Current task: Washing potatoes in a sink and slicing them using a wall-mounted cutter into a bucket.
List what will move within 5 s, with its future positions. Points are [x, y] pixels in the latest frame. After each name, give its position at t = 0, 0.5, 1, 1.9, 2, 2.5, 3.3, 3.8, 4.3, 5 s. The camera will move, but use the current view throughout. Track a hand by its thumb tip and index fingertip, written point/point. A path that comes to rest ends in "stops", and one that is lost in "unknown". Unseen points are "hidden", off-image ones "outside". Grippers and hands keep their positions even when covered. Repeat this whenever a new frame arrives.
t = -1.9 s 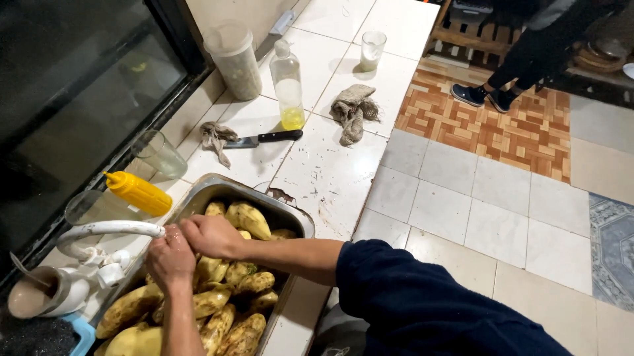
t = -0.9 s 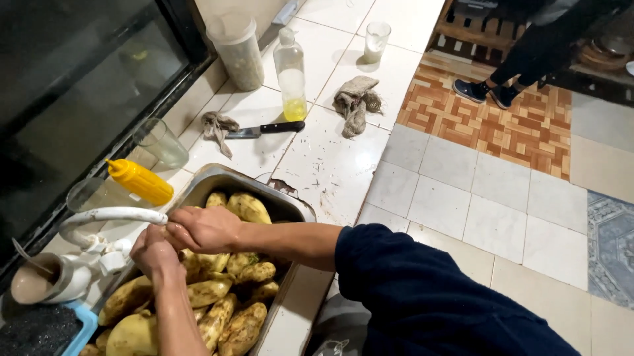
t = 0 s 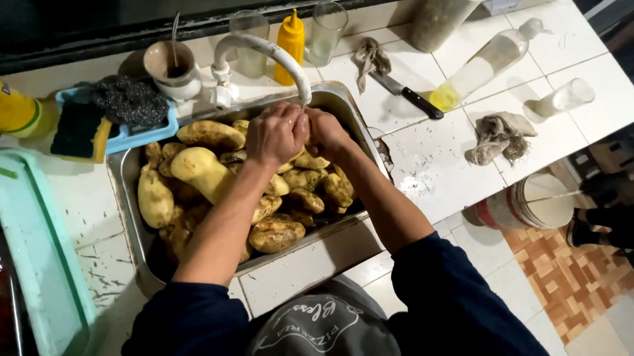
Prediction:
peeled yellow potato: [296, 120] [295, 128] [294, 128] [295, 128] [295, 131] [298, 129] [299, 134] [296, 136] [292, 138] [298, 144]
left hand: [298, 111]/[295, 114] [288, 105]/[283, 116] [281, 94]/[285, 110] [292, 119]/[292, 119] [280, 115]/[283, 112] [285, 103]/[289, 113] [293, 111]/[290, 115] [285, 108]/[280, 116] [284, 114]/[282, 123] [282, 116]/[279, 121]
right hand: [307, 109]/[301, 124] [305, 109]/[297, 123] [309, 115]/[298, 130] [311, 122]/[304, 133] [313, 122]/[300, 140] [325, 115]/[313, 120] [310, 117]/[305, 127] [311, 121]/[307, 117] [310, 131]/[303, 142] [319, 124]/[301, 135]

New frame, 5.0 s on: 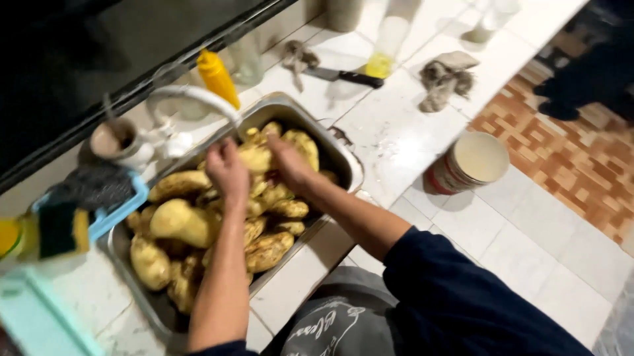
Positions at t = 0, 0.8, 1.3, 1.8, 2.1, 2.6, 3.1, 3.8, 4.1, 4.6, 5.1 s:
peeled yellow potato: [255, 159] [288, 163] [293, 174] [253, 178] [252, 188] [263, 175] [245, 332] outside outside outside outside
left hand: [227, 139]/[229, 145] [286, 155]/[281, 160] [293, 176]/[281, 156] [270, 188]/[241, 167] [269, 200]/[243, 182] [271, 180]/[262, 180] [235, 352]/[223, 329] outside outside outside outside
right hand: [266, 133]/[255, 149] [301, 149]/[293, 156] [309, 155]/[301, 160] [308, 189]/[308, 178] [304, 190]/[296, 181] [311, 170]/[308, 163] [294, 214]/[288, 201] outside outside unknown

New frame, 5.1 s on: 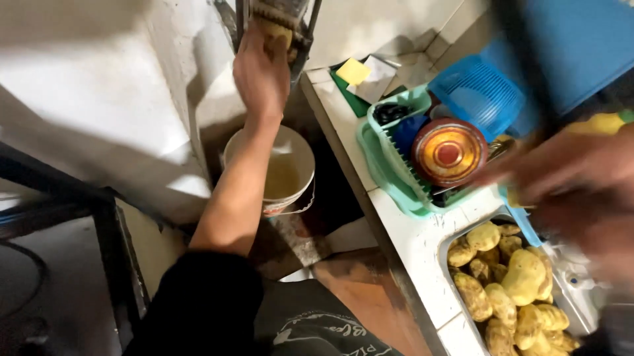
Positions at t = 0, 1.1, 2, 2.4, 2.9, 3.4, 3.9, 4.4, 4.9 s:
peeled yellow potato: hidden hidden [531, 313] [582, 305] [580, 305] [577, 304] [575, 304] [578, 305] [563, 305]
black potato cutter lever: [522, 54] [245, 123] hidden hidden hidden hidden hidden hidden hidden
left hand: [280, 43]/[259, 24] [300, 208]/[300, 203] [549, 269]/[553, 263] [596, 310]/[590, 297] [609, 306]/[589, 299] [591, 297]/[579, 294] [593, 292]/[576, 290] [599, 290]/[574, 296] [578, 298]/[561, 295]
right hand: [496, 254]/[458, 208] [425, 278]/[420, 269] [536, 318]/[536, 316] [597, 311]/[568, 308] [601, 314]/[570, 309] [609, 312]/[584, 309] [596, 310]/[576, 309] [606, 319]/[575, 309] [591, 323]/[564, 313]

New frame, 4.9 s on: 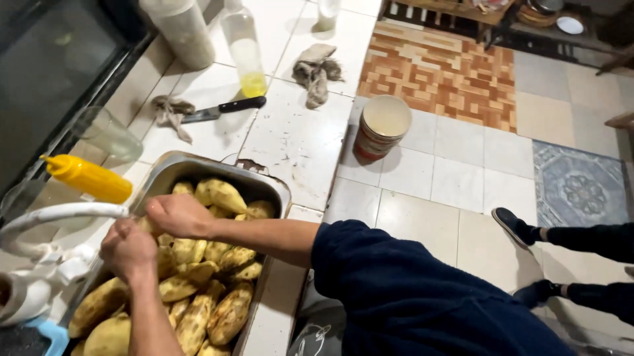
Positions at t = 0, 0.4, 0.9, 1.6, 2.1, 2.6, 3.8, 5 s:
peeled yellow potato: [147, 224] [141, 226] [133, 229] [147, 222] [167, 228] [188, 235] [223, 209] outside
left hand: [124, 217]/[132, 220] [131, 214]/[132, 224] [96, 221]/[104, 223] [116, 220]/[127, 229] [138, 227]/[147, 236] [168, 229]/[170, 232] [207, 204]/[207, 213] [203, 342]/[167, 350]
right hand: [150, 204]/[156, 217] [143, 207]/[150, 222] [127, 209]/[135, 223] [141, 195]/[147, 218] [157, 206]/[163, 223] [182, 211]/[199, 243] [213, 183]/[221, 199] [219, 259]/[198, 243]

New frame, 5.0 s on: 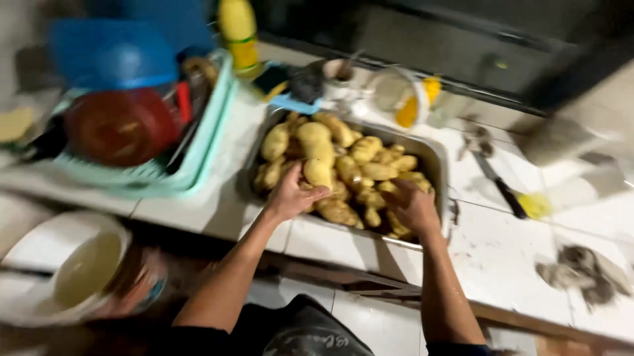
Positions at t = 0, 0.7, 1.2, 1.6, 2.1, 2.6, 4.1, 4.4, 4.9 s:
peeled yellow potato: [318, 173] outside outside outside hidden hidden hidden hidden hidden
black potato cutter lever: [25, 270] outside hidden hidden hidden hidden hidden hidden hidden
left hand: [330, 191]/[322, 169] outside outside outside [44, 296]/[40, 299] [193, 267]/[193, 260] [419, 141]/[418, 152] [412, 140]/[408, 150] [416, 143]/[414, 144]
right hand: [384, 197]/[393, 181] [29, 286]/[11, 231] unknown

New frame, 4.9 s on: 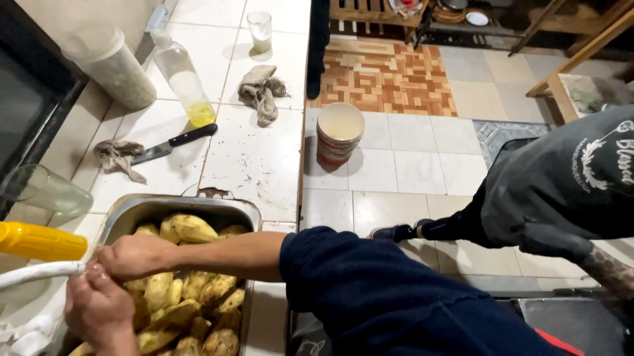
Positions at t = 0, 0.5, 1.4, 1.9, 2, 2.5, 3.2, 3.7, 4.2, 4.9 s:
peeled yellow potato: hidden hidden hidden [103, 273] [93, 270] [110, 262] [119, 261] [120, 266] [108, 259] [118, 257]
left hand: [87, 278]/[89, 275] [87, 273]/[90, 280] [83, 267]/[97, 264] [64, 277]/[84, 265] [45, 282]/[70, 267] [59, 270]/[68, 255] [68, 260]/[77, 259] [82, 261]/[91, 256] [78, 262]/[89, 261] [76, 249]/[88, 251]
right hand: [97, 253]/[115, 265] [93, 251]/[105, 263] [88, 269]/[102, 265] [101, 251]/[115, 259] [93, 240]/[114, 264] [104, 245]/[103, 260] [112, 240]/[139, 268] [116, 245]/[139, 256] [115, 252]/[142, 260] [116, 234]/[146, 255]

